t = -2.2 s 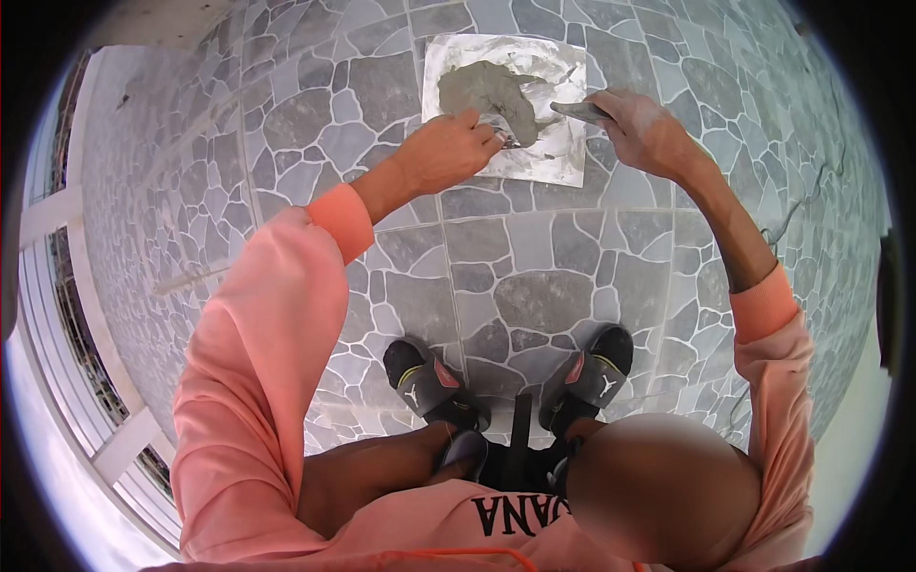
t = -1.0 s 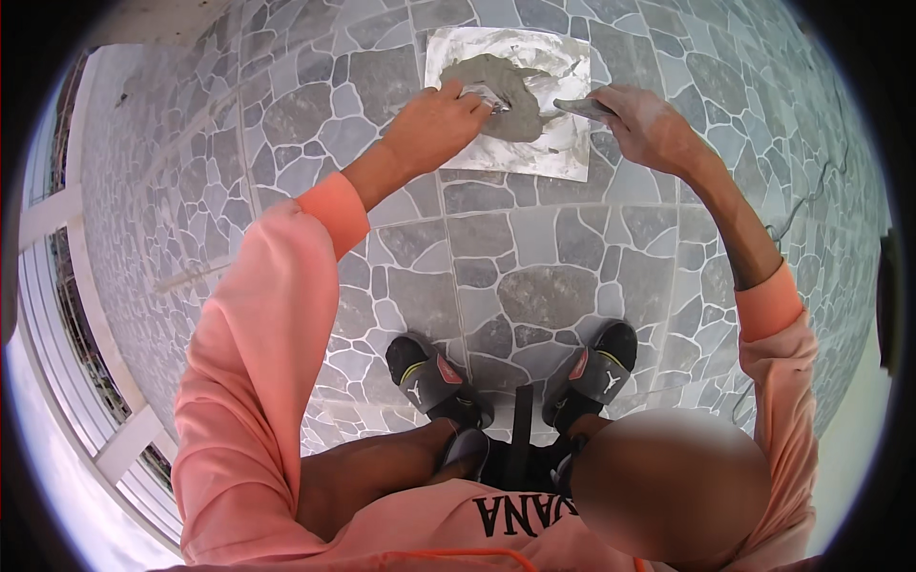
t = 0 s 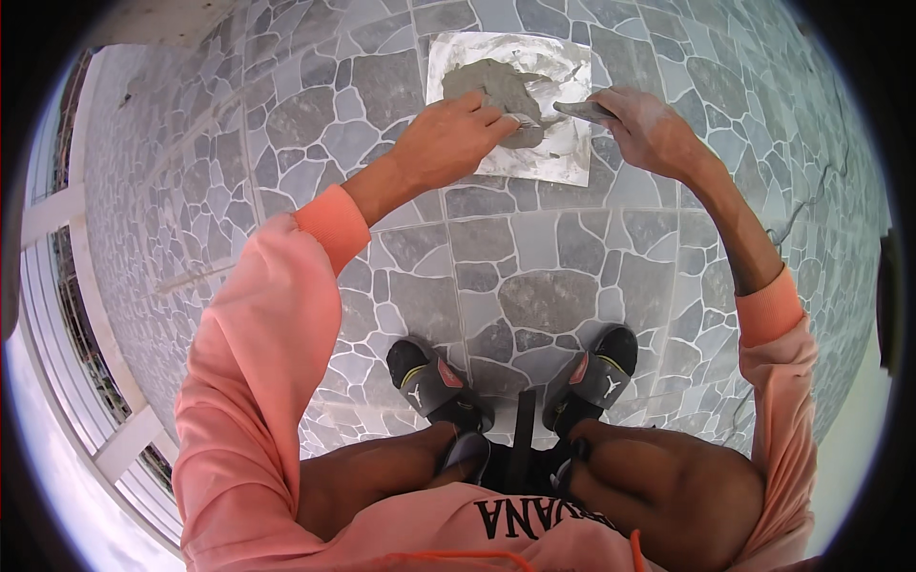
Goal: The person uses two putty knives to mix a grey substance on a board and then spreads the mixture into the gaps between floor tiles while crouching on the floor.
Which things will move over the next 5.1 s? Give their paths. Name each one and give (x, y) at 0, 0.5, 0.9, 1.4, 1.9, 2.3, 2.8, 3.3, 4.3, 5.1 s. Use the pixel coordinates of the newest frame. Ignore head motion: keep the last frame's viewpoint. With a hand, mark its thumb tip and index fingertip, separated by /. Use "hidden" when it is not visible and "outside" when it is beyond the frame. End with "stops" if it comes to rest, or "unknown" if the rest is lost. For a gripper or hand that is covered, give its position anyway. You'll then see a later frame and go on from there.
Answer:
wide metal putty knife: (512, 122) (402, 95) (440, 90) (527, 116) (429, 70) (460, 65) (472, 72) (483, 87) (418, 111) (469, 121)
pink-backed putty knife: (580, 112) (584, 109) (588, 105) (592, 100) (593, 98) (606, 107) (604, 102) (607, 110) (598, 128) (601, 122)
left hand: (484, 128)/(507, 113) (390, 82)/(388, 81) (432, 78)/(423, 72) (495, 130)/(503, 117) (416, 46)/(414, 42) (456, 51)/(451, 41) (480, 57)/(490, 49) (474, 75)/(471, 69) (404, 104)/(399, 96) (453, 107)/(445, 101)
right hand: (615, 119)/(598, 102) (615, 116)/(604, 105) (621, 113)/(607, 98) (625, 108)/(612, 94) (628, 106)/(616, 92) (638, 115)/(626, 99) (637, 113)/(627, 98) (635, 117)/(627, 101) (607, 124)/(604, 122) (615, 117)/(611, 122)

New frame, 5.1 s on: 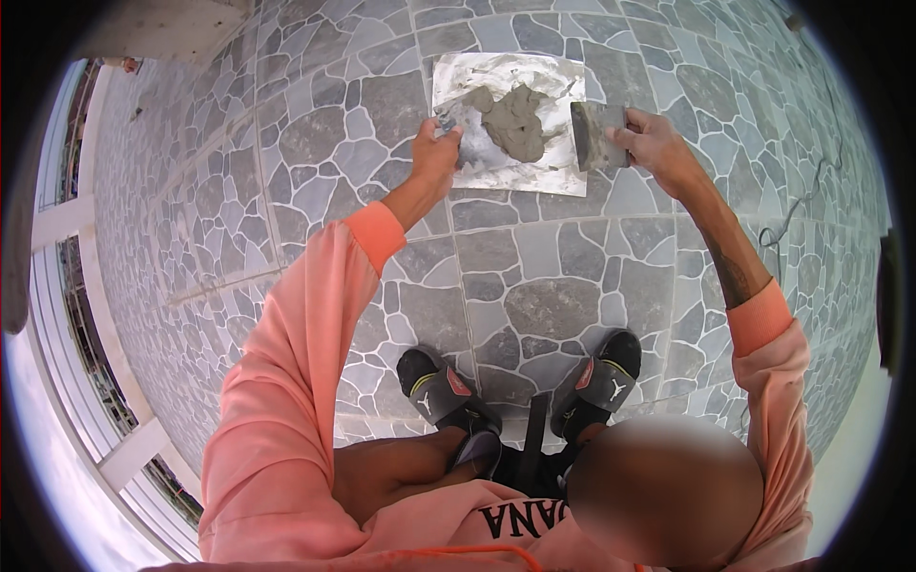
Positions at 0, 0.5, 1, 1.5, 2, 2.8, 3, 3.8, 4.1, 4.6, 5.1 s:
wide metal putty knife: (475, 139) (493, 110) (483, 73) (495, 77) (476, 64) (465, 61) (467, 43) (468, 56) (465, 60) (486, 56) (462, 2)
pink-backed putty knife: (598, 136) (600, 137) (585, 142) (551, 129) (562, 75) (507, 41) (544, 52) (574, 55) (589, 11) (535, 16) (625, 59)
left hand: (460, 126)/(453, 120) (472, 101)/(464, 94) (452, 68)/(450, 63) (467, 58)/(474, 48) (443, 49)/(448, 44) (448, 37)/(475, 39) (439, 28)/(464, 28) (436, 32)/(456, 30) (435, 45)/(449, 46) (464, 37)/(487, 33) outside
right hand: (610, 131)/(608, 135) (612, 131)/(607, 133) (598, 132)/(590, 133) (568, 118)/(550, 115) (587, 65)/(575, 71) (578, 90)/(539, 40) (603, 104)/(570, 58) (615, 50)/(602, 56) (628, 23)/(612, 10) (584, 67)/outside (638, 95)/(626, 58)

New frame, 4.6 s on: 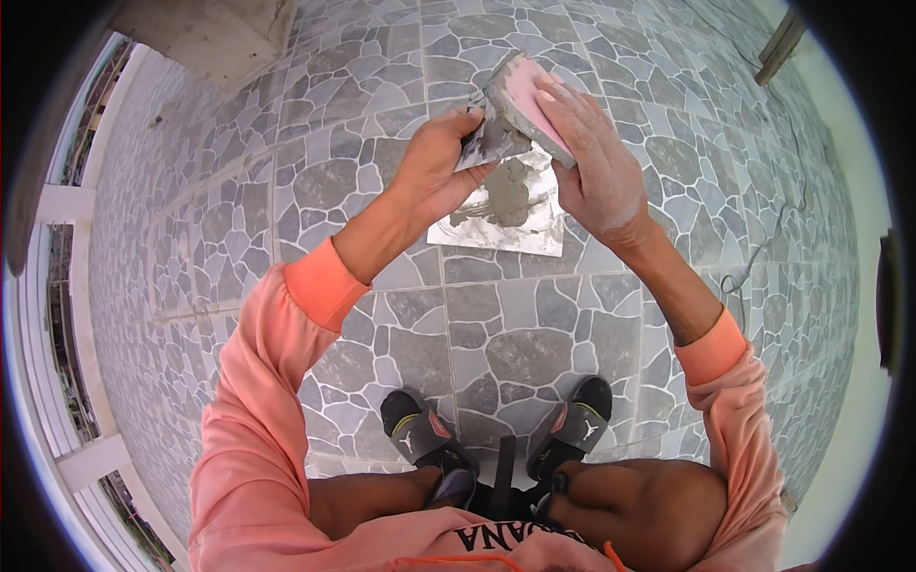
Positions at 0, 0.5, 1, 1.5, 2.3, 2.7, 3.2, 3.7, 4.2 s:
wide metal putty knife: (488, 133) (476, 87) (498, 25) (591, 65) (538, 112) (512, 122) (477, 112) (451, 116) (466, 169)
pink-backed putty knife: (530, 106) (595, 137) (549, 131) (577, 119) (576, 151) (573, 154) (574, 145) (525, 181) (536, 186)
left hand: (474, 115)/(491, 113) (444, 76)/(457, 75) (456, 38)/(430, 10) (500, 69)/(514, 34) (454, 153)/(510, 116) (427, 167)/(488, 128) (391, 143)/(444, 114) (432, 89)/(452, 89) (458, 140)/(475, 134)
right hand: (561, 144)/(544, 94) (603, 165)/(595, 136) (593, 139)/(569, 134) (625, 125)/(588, 113) (623, 150)/(578, 128) (626, 156)/(576, 130) (638, 156)/(581, 130) (574, 176)/(531, 160) (583, 175)/(545, 159)

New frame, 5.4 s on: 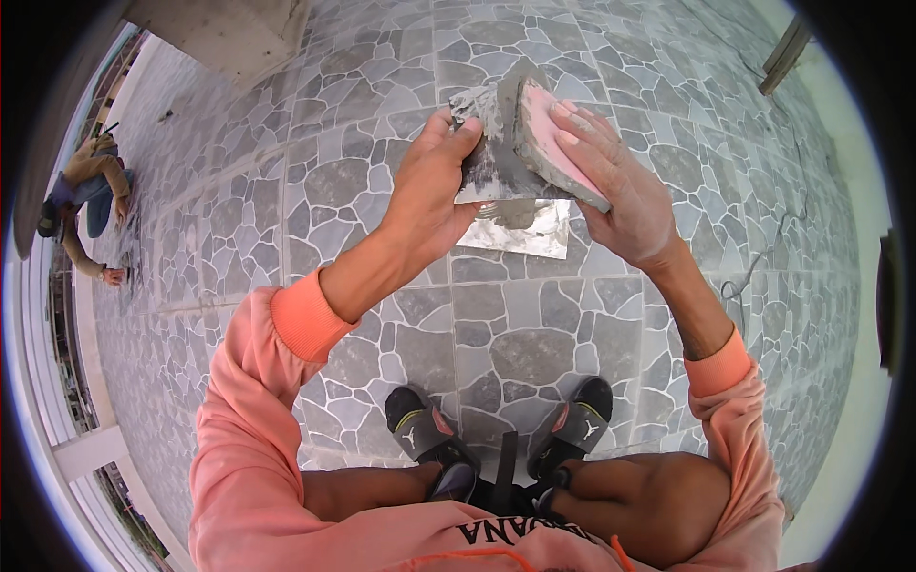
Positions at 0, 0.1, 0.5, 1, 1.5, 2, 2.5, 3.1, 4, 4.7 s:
wide metal putty knife: (495, 146) (494, 148) (507, 139) (509, 135) (517, 137) (495, 137) (501, 145) (488, 144) (265, 394) (130, 440)
pink-backed putty knife: (555, 143) (556, 150) (566, 144) (574, 134) (588, 127) (610, 141) (594, 141) (581, 186) (424, 194) (150, 419)
left hand: (477, 122)/(493, 113) (479, 122)/(493, 112) (480, 115)/(491, 101) (479, 112)/(488, 95) (479, 117)/(483, 101) (461, 115)/(473, 104) (469, 123)/(480, 113) (448, 119)/(466, 115) (226, 379)/(252, 364) (133, 441)/(139, 441)
right hand: (572, 180)/(558, 134) (573, 185)/(559, 145) (585, 178)/(571, 144) (597, 167)/(581, 133) (610, 162)/(593, 124) (637, 161)/(619, 132) (626, 157)/(614, 129) (609, 198)/(588, 177) (448, 160)/(413, 175) (153, 418)/(152, 402)

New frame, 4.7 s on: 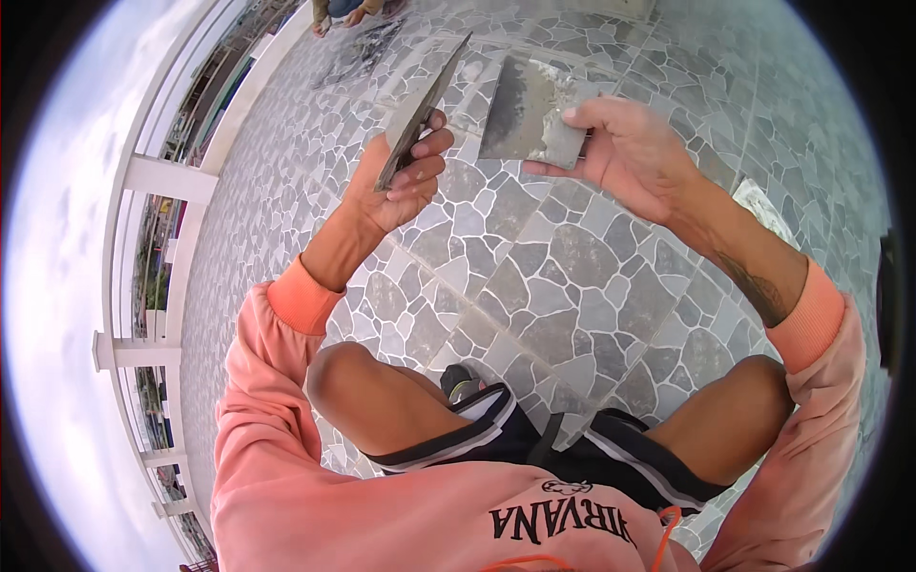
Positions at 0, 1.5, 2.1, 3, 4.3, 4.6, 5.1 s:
wide metal putty knife: (422, 112) (414, 151) (389, 124) (312, 200) (282, 135) (323, 147) (336, 156)
pink-backed putty knife: (534, 113) (488, 219) (507, 197) (290, 132) (335, 94) (341, 106) (339, 132)
left hand: (420, 117)/(439, 122) (390, 137)/(398, 154) (372, 116)/(383, 131) (296, 204)/(307, 199) (268, 129)/(277, 130) (309, 145)/(319, 146) (323, 154)/(331, 161)
right hand: (575, 114)/(549, 107) (508, 207)/(488, 193) (543, 178)/(494, 171) (294, 91)/(279, 109) (336, 94)/(342, 93) (350, 113)/(339, 101) (352, 132)/(334, 129)

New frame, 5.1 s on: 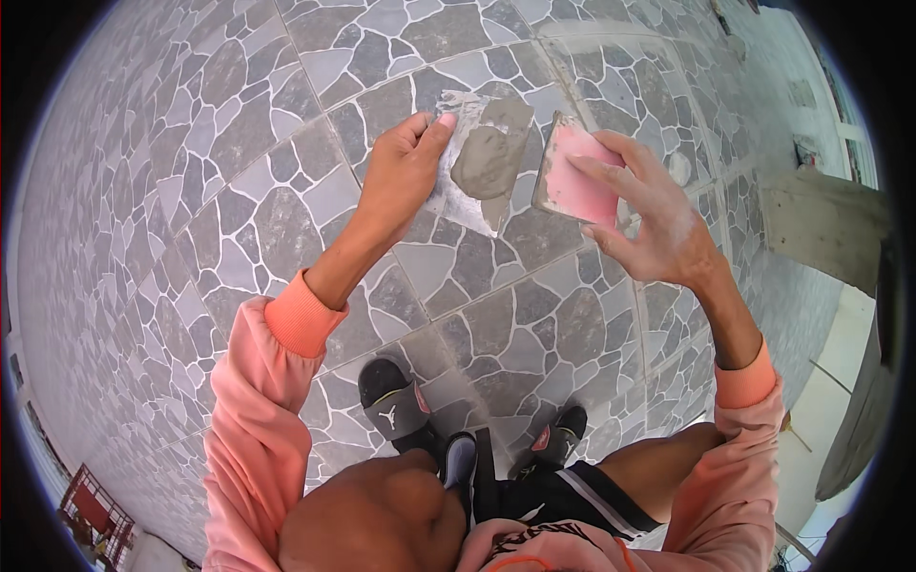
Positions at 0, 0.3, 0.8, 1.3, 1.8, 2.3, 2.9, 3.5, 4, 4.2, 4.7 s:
wide metal putty knife: (481, 160) (475, 166) (416, 166) (380, 223) (385, 230) (405, 226) (387, 213) (333, 222) (309, 194) (305, 208) (325, 201)
pink-backed putty knife: (577, 173) (542, 178) (570, 103) (521, 35) (512, 43) (483, 59) (438, 73) (522, 26) (375, 97) (367, 124) (348, 175)
left hand: (447, 116)/(452, 150) (444, 127)/(454, 146) (379, 135)/(396, 148) (345, 197)/(362, 207) (351, 203)/(368, 214) (373, 200)/(388, 215) (351, 191)/(368, 200) (301, 201)/(320, 207) (274, 185)/(292, 189) (275, 197)/(292, 196) (301, 174)/(321, 177)
right hand: (607, 228)/(586, 163) (579, 223)/(550, 168) (590, 104)/(571, 114) (527, 42)/(537, 32) (514, 59)/(522, 46) (478, 67)/(493, 52) (434, 81)/(456, 64) (522, 38)/(540, 35) (374, 100)/(398, 105) (372, 127)/(381, 121) (402, 162)/(346, 168)

